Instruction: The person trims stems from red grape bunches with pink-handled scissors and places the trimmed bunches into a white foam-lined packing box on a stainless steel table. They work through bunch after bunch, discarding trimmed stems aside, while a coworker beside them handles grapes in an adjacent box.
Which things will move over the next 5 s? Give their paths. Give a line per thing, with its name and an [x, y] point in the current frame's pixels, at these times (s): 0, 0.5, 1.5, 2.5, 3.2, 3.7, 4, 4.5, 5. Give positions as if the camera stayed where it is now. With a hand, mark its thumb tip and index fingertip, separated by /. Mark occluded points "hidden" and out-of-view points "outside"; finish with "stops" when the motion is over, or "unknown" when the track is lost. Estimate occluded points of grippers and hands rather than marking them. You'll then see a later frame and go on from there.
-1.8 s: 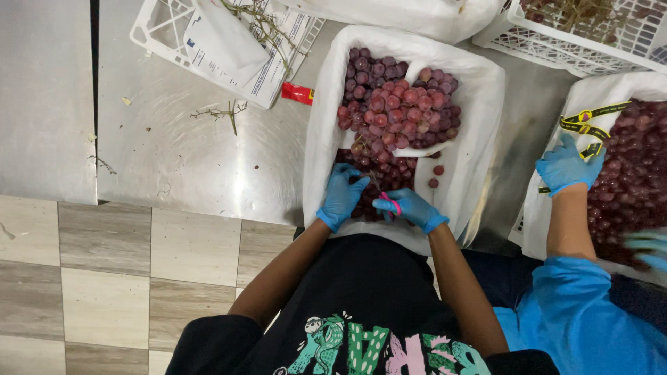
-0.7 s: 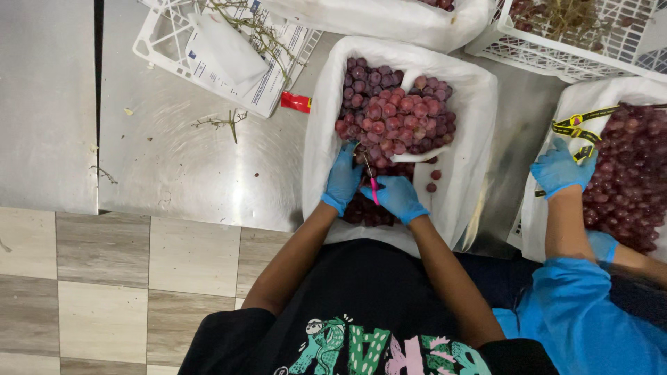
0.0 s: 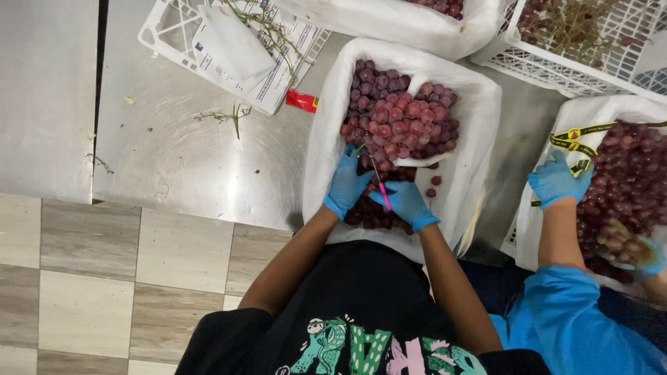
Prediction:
pink-handled scissors: [380, 184] [383, 191] [378, 188] [374, 191] [382, 192] [393, 201] [396, 194] [398, 169] [384, 167]
red grape bunch: [398, 127] [399, 126] [398, 129] [398, 130] [399, 128] [400, 125] [405, 118] [408, 101] [406, 110]
left hand: [376, 168]/[366, 141] [375, 149]/[376, 152] [354, 148]/[362, 157] [352, 160]/[358, 170] [365, 177]/[358, 174] [369, 141]/[368, 137] [373, 132]/[378, 132] [378, 107]/[378, 109] [373, 134]/[375, 121]
right hand: [364, 193]/[376, 193] [367, 199]/[376, 205] [364, 186]/[361, 201] [361, 205]/[378, 213] [367, 205]/[380, 208] [375, 212]/[389, 214] [379, 207]/[384, 202] [385, 179]/[381, 182] [370, 169]/[366, 183]

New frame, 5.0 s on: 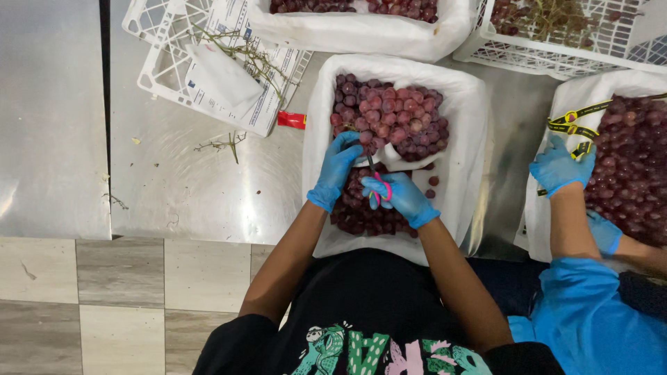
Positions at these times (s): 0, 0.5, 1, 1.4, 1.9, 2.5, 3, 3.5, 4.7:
pink-handled scissors: [375, 175] [373, 173] [376, 168] [376, 181] [389, 177] [383, 173] [384, 181] [408, 186] [405, 166]
left hand: [362, 144]/[363, 131] [364, 140]/[362, 141] [357, 149]/[354, 134] [360, 165]/[361, 152] [364, 148]/[364, 147] [361, 146]/[363, 145] [362, 152]/[360, 146] [389, 154]/[380, 148] [377, 154]/[374, 144]
right hand: [362, 178]/[361, 192] [356, 177]/[356, 181] [360, 176]/[363, 177] [363, 197]/[381, 202] [373, 188]/[383, 197] [369, 186]/[379, 193] [369, 191]/[380, 195] [393, 201]/[411, 197] [400, 186]/[422, 165]

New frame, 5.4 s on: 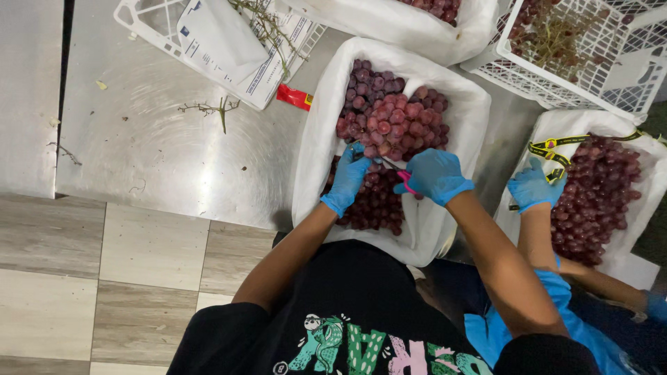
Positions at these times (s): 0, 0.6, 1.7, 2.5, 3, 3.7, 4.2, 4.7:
pink-handled scissors: [401, 173] [406, 172] [432, 182] [414, 195] [414, 211] [411, 208] [407, 217] [410, 214]
red grape bunch: [396, 125] [401, 117] [406, 122] [414, 127] [423, 151] [422, 158] [419, 149] [417, 146]
left hand: [374, 152]/[373, 141] [370, 124]/[368, 136] [368, 122]/[366, 116] [414, 96]/[405, 106] [424, 143]/[423, 144] [426, 159]/[427, 157] [416, 137]/[416, 138] [412, 133]/[414, 130]
right hand: [397, 192]/[417, 181] [394, 187]/[399, 187] [416, 187]/[418, 179] [399, 211]/[395, 199] [400, 228]/[412, 222] [399, 224]/[417, 224] [394, 237]/[412, 241] [398, 232]/[412, 226]

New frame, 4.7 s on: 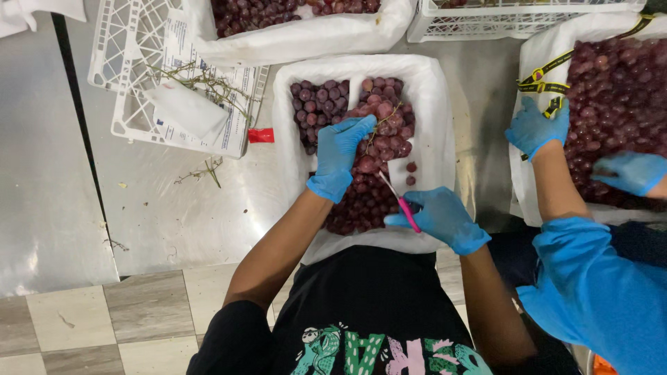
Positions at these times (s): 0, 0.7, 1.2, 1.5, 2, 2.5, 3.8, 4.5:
pink-handled scissors: [400, 200] [393, 190] [391, 192] [384, 205] [388, 183] [386, 194] [377, 188] [379, 186]
left hand: [369, 123]/[372, 120] [376, 148]/[379, 142] [378, 146]/[380, 141] [372, 139]/[374, 136] [370, 140]/[373, 137] [367, 141]/[370, 136] [364, 143]/[367, 135] [361, 141]/[365, 135]
right hand: [391, 222]/[408, 211] [386, 211]/[419, 211] [383, 212]/[397, 212] [378, 230]/[394, 218] [373, 197]/[380, 184] [376, 217]/[398, 205] [362, 195]/[368, 207] [364, 202]/[388, 198]

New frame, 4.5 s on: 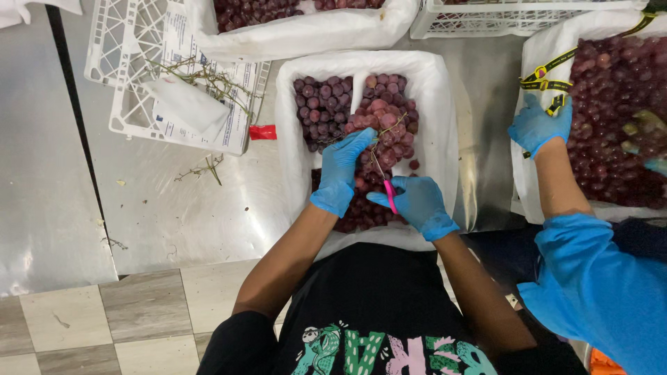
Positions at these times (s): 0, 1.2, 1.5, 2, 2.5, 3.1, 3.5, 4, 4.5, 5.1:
pink-handled scissors: [386, 182] [386, 181] [389, 194] [416, 143] [426, 109] [405, 161] [413, 152] [416, 147] [406, 154] [382, 167]
red grape bunch: [381, 135] [381, 137] [380, 134] [385, 122] [382, 115] [390, 120] [399, 118] [395, 117] [393, 120] [349, 170]
left hand: [368, 136]/[371, 130] [371, 139]/[374, 134] [365, 137]/[368, 130] [360, 130]/[369, 115] [385, 119]/[379, 104] [398, 104]/[385, 101] [415, 99]/[400, 97] [408, 96]/[396, 91] [390, 109]/[379, 109] [350, 153]/[339, 150]
right hand: [370, 198]/[394, 194] [378, 199]/[400, 188] [380, 214]/[404, 206] [396, 141]/[422, 114] [407, 115]/[419, 102] [391, 174]/[402, 182] [397, 162]/[404, 166] [400, 162]/[423, 152] [388, 164]/[407, 155] [361, 183]/[383, 164]

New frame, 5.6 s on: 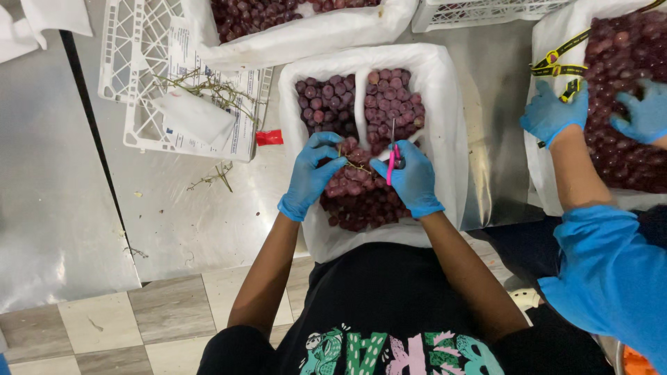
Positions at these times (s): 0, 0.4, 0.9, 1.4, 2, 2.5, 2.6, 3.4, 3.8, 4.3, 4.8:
pink-handled scissors: [393, 152] [388, 212] [396, 225] [401, 229] [405, 238] [398, 235] [397, 239] [405, 228] [400, 230] [397, 234] [396, 235]
red grape bunch: [352, 171] [346, 176] [352, 191] [354, 199] [351, 200] [343, 195] [343, 197] [356, 202] [354, 196] [355, 204] [364, 211]
left hand: [343, 163]/[337, 164] [338, 186]/[330, 183] [356, 215]/[351, 208] [359, 226]/[359, 216] [361, 229]/[356, 229] [343, 219]/[334, 214] [343, 222]/[334, 214] [350, 227]/[345, 217] [344, 219]/[337, 206] [355, 226]/[350, 216] [365, 237]/[363, 220]
right hand: [376, 164]/[395, 151] [381, 232]/[386, 233] [382, 244]/[396, 250] [387, 249]/[415, 250] [387, 252]/[414, 275] [383, 259]/[405, 263] [385, 266]/[409, 270] [398, 261]/[414, 232] [389, 257]/[413, 245] [391, 271]/[408, 252] [387, 258]/[404, 266]

